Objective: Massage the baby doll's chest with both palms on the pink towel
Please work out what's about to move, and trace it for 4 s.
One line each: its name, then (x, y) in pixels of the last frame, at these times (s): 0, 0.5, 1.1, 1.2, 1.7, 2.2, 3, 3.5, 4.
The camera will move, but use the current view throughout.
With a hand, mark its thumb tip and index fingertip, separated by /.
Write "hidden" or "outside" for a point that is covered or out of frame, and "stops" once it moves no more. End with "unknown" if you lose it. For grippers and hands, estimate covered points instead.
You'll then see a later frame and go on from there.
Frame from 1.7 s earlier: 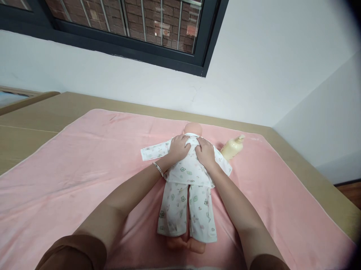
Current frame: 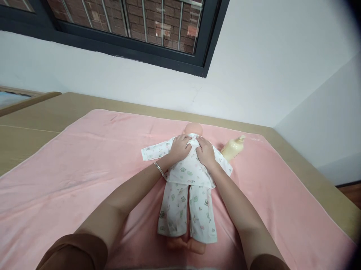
left hand: (188, 144)/(192, 139) (188, 144)/(189, 144) (188, 144)/(191, 139) (188, 144)/(192, 140) (187, 144)/(188, 145) (188, 144)/(190, 141) (188, 144)/(190, 138) (188, 144)/(190, 138) (189, 141)/(189, 135)

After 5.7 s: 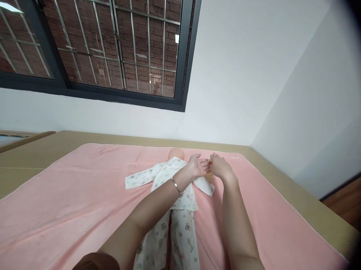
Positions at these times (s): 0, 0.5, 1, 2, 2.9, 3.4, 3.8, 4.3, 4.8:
left hand: (202, 155)/(209, 159) (196, 162)/(203, 165) (176, 162)/(186, 161) (168, 159)/(178, 156) unknown
right hand: (214, 164)/(210, 157) (212, 161)/(211, 162) (213, 164)/(212, 157) (187, 161)/(188, 152) (130, 204)/(152, 160) (151, 197)/(169, 155) (116, 221)/(137, 168) (98, 261)/(121, 185) (149, 190)/(158, 156)

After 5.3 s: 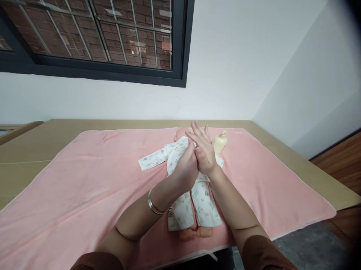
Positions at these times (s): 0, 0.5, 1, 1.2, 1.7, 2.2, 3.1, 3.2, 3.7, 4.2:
left hand: (193, 138)/(205, 132) (153, 118)/(168, 111) (182, 137)/(184, 135) (179, 138)/(184, 140) (173, 140)/(177, 138) (179, 142)/(181, 140) (179, 143)/(182, 141) (181, 143)/(183, 141) stops
right hand: (195, 148)/(184, 129) (180, 145)/(182, 128) (184, 149)/(176, 143) (184, 149)/(180, 143) (181, 152)/(178, 145) (183, 151)/(183, 143) (184, 150)/(186, 141) (185, 147)/(187, 141) stops

